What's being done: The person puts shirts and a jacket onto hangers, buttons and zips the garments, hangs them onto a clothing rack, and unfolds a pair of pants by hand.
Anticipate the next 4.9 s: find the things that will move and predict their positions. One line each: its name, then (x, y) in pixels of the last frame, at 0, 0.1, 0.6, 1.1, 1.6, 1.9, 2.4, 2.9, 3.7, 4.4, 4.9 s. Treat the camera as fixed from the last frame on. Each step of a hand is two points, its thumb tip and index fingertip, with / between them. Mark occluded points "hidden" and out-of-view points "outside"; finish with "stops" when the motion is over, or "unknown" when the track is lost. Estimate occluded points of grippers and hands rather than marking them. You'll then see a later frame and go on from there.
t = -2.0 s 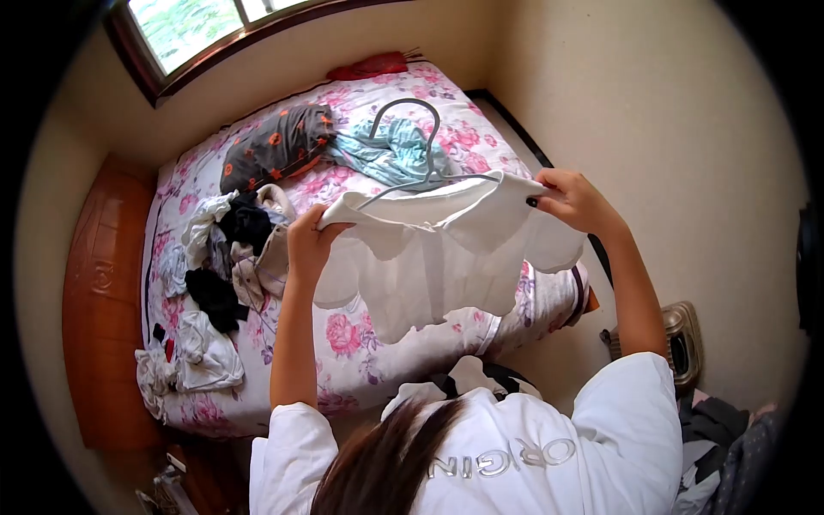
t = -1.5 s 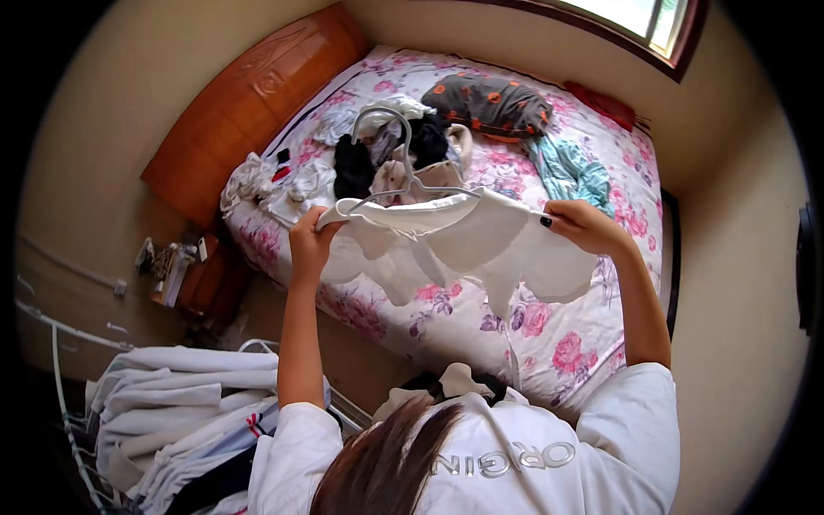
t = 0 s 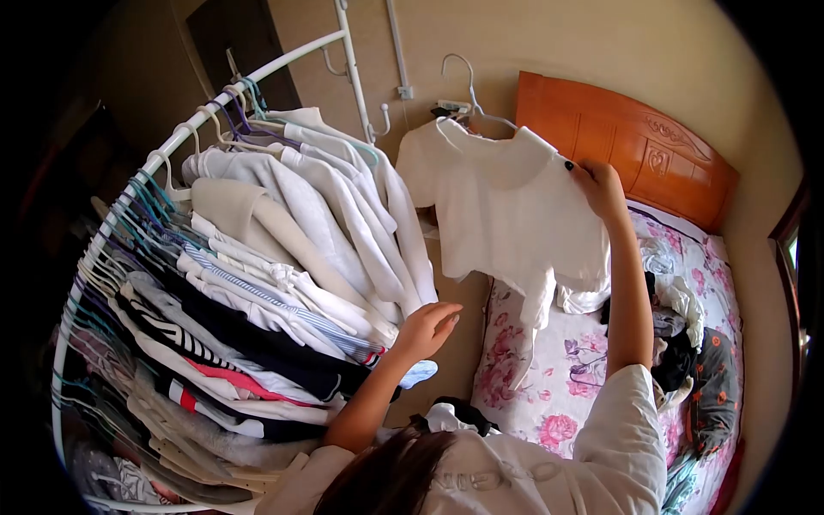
white collared blouse: (505, 212) (490, 196) (389, 150) (391, 164) (397, 173) stops
pale gray hanger: (475, 111) (452, 100) (290, 80) (285, 96) (285, 96) (285, 96) hidden hidden hidden hidden hidden
black hooded zip jacket: (635, 300) (635, 300) (635, 300) (635, 300) (635, 300) (635, 300) (635, 300) (635, 300) (635, 295) (588, 400) (593, 417)
left hand: (453, 321)/(458, 308) (450, 320)/(455, 308) (440, 312)/(445, 299) (453, 316)/(457, 304) (523, 360)/(524, 356) (543, 328)/(544, 324) (543, 329)/(543, 326) (559, 333)/(558, 332) (551, 315)/(548, 314) (560, 387)/(566, 385) (614, 381)/(616, 381)
right hand: (573, 170)/(578, 176) (549, 147)/(554, 155) (367, 93)/(374, 98) (400, 161)/(411, 129) (515, 471)/(514, 475) (524, 422)/(523, 424) (544, 391)/(542, 392) (556, 386)/(556, 394) (584, 335)/(583, 338) (598, 467)/(598, 467) outside

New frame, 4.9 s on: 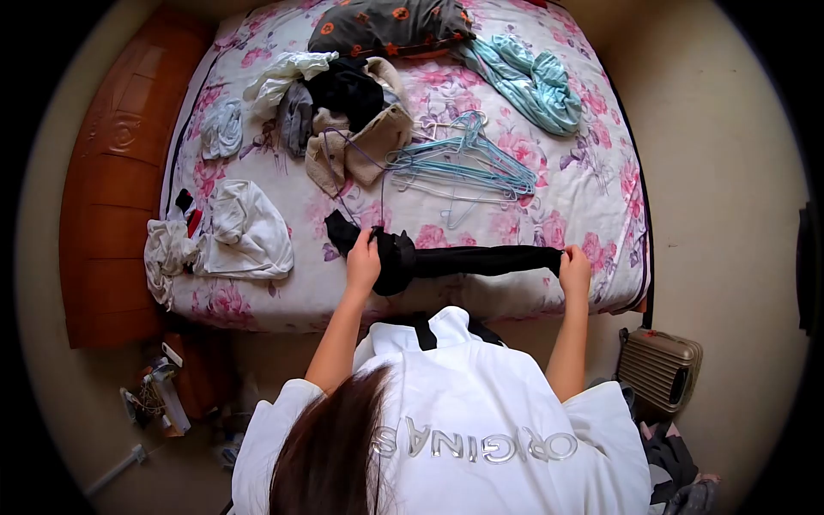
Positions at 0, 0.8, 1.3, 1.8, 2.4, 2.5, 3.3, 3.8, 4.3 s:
black hooded zip jacket: (425, 261) (427, 228) (486, 192) (522, 177) (477, 246) (476, 245) (477, 239) (546, 231) (514, 239)
left hand: (373, 238)/(372, 231) (371, 191)/(372, 174) (376, 175)/(383, 162) (387, 128)/(398, 123) (401, 296)/(400, 281) (394, 293)/(394, 279) (413, 239)/(411, 234) (491, 198)/(486, 195) (467, 279)/(462, 251)
right hand: (565, 253)/(567, 251) (505, 197)/(504, 179) (638, 175)/(634, 142) (710, 175)/(704, 156) (568, 304)/(582, 294) (541, 299)/(556, 284) (506, 261)/(507, 258) (615, 265)/(616, 261) (548, 289)/(561, 272)

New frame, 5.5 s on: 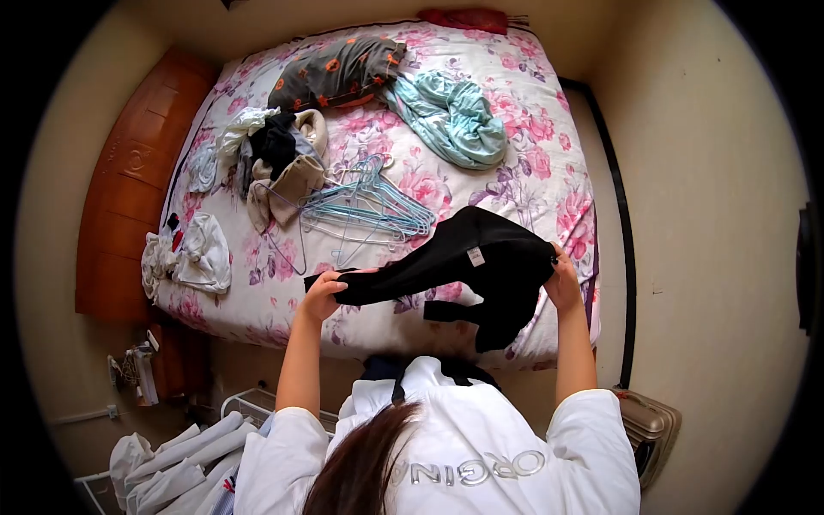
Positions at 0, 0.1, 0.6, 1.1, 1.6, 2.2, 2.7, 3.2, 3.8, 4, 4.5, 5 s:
black hooded zip jacket: (476, 264) (474, 269) (457, 328) (489, 325) (487, 320) (490, 292) (496, 291) (497, 264) (478, 268) (479, 266) (485, 279) (484, 286)
left hand: (341, 285)/(363, 283) (356, 288)/(371, 289) (388, 351)/(392, 354) (407, 309)/(422, 304) (442, 281)/(450, 269) (419, 237)/(422, 230) (425, 244)/(428, 254) (444, 201)/(441, 208) (422, 271)/(408, 260) (429, 275)/(422, 272) (465, 328)/(470, 310) (376, 290)/(375, 281)
right hand: (549, 262)/(542, 248) (552, 262)/(548, 249) (546, 358)/(547, 312) (565, 339)/(573, 324) (569, 308)/(570, 293) (588, 292)/(588, 285) (580, 288)/(578, 293) (574, 224)/(574, 225) (512, 307)/(536, 299) (512, 297)/(529, 280) (511, 299)/(522, 288) (452, 315)/(465, 317)

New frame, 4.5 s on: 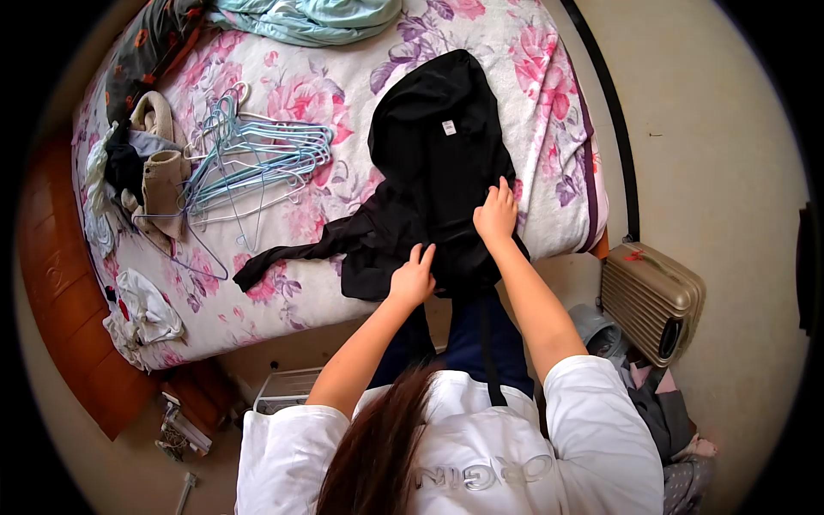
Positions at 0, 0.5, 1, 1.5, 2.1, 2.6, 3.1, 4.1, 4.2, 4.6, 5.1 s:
black hooded zip jacket: (435, 193) (438, 199) (435, 196) (442, 199) (450, 194) (462, 185) (461, 185) (455, 197) (456, 198) (458, 204) (466, 200)
left hand: (431, 274)/(430, 247) (303, 263)/(296, 254) (367, 291)/(360, 275) (386, 331)/(373, 322) (476, 228)/(475, 222) (504, 207)/(476, 199) (489, 195)/(480, 202) (420, 295)/(402, 285) (415, 292)/(413, 288) (420, 326)/(410, 321) (439, 224)/(414, 217)
right hand: (483, 206)/(494, 186) (410, 255)/(427, 247) (423, 251)/(418, 248) (451, 271)/(466, 258) (549, 242)/(540, 238) (581, 245)/(580, 235) (646, 189)/(646, 185) (520, 267)/(523, 261) (538, 268)/(530, 261) (539, 307)/(543, 300) (518, 245)/(531, 224)

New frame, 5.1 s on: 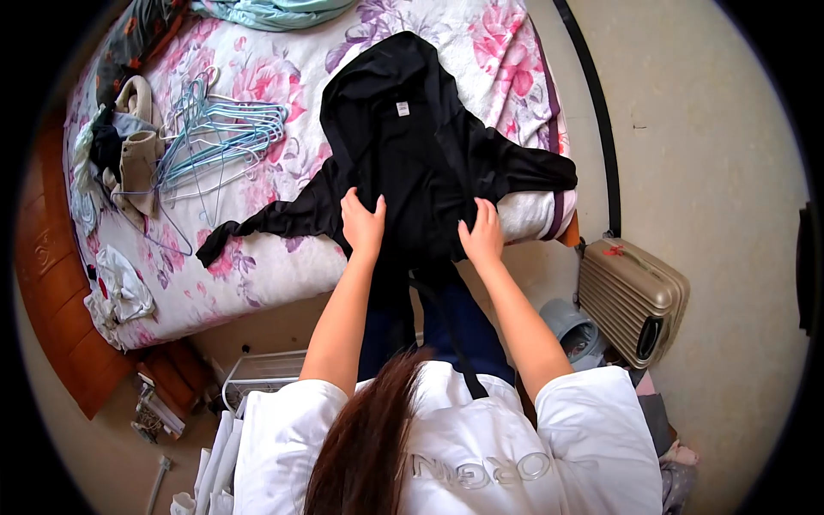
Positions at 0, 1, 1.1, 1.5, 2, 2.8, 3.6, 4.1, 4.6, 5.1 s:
black hooded zip jacket: (409, 174) (399, 178) (399, 178) (399, 178) (399, 178) (411, 164) (405, 154) (403, 161) (408, 162) (413, 161)
blue wire hanger: (209, 174) (209, 174) (206, 161) (219, 174) (221, 186) (470, 128) (388, 146) (387, 141) (377, 140) (387, 123)
left hand: (379, 197)/(355, 190) (234, 209)/(215, 200) (230, 213)/(212, 202) (237, 224)/(234, 224) (261, 243)/(264, 244) (398, 206)/(370, 185) (376, 158)/(377, 161) (402, 192)/(403, 167) (389, 174)/(381, 172) (408, 161)/(403, 157)
right hand: (465, 222)/(480, 199) (421, 250)/(431, 224) (422, 264)/(433, 240) (441, 314)/(453, 296) (302, 273)/(308, 250) (521, 199)/(515, 187) (443, 152)/(435, 157) (474, 158)/(466, 144) (454, 164)/(459, 138) (462, 111)/(462, 113)

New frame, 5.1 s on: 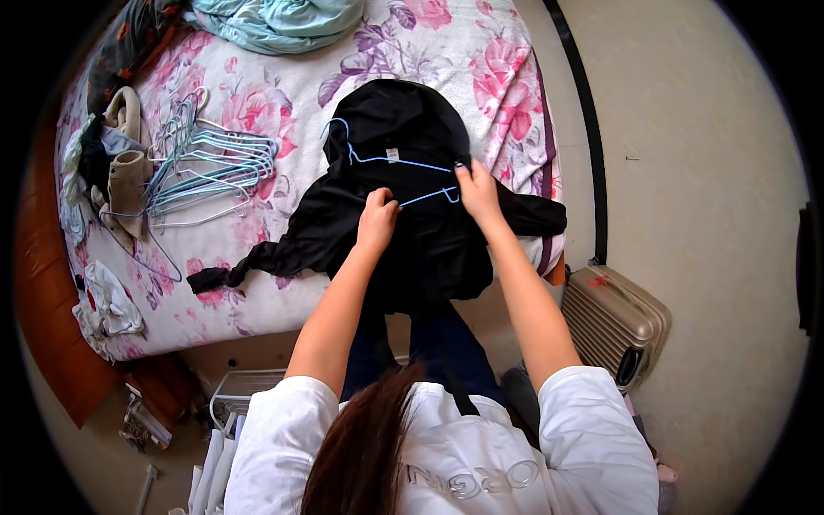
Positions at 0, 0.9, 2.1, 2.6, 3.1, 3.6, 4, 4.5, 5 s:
black hooded zip jacket: (406, 212) (397, 214) (406, 220) (404, 211) (406, 216) (411, 218) (419, 237) (417, 255) (419, 269)
blue wire hanger: (380, 167) (364, 154) stops
left hand: (400, 210)/(395, 206) (383, 305)/(381, 312) (424, 279)/(421, 272) (410, 261)/(400, 262) (393, 286)/(401, 281) (427, 270)/(435, 268) (434, 302)/(442, 301) (409, 322)/(421, 318) (441, 345)/(439, 341)
right hand: (459, 166)/(458, 165) (451, 305)/(458, 295) (435, 286)/(421, 291) (442, 278)/(437, 282) (432, 278)/(427, 280) (464, 287)/(470, 287) (491, 310)/(490, 301) (478, 337)/(475, 333) (451, 326)/(443, 326)

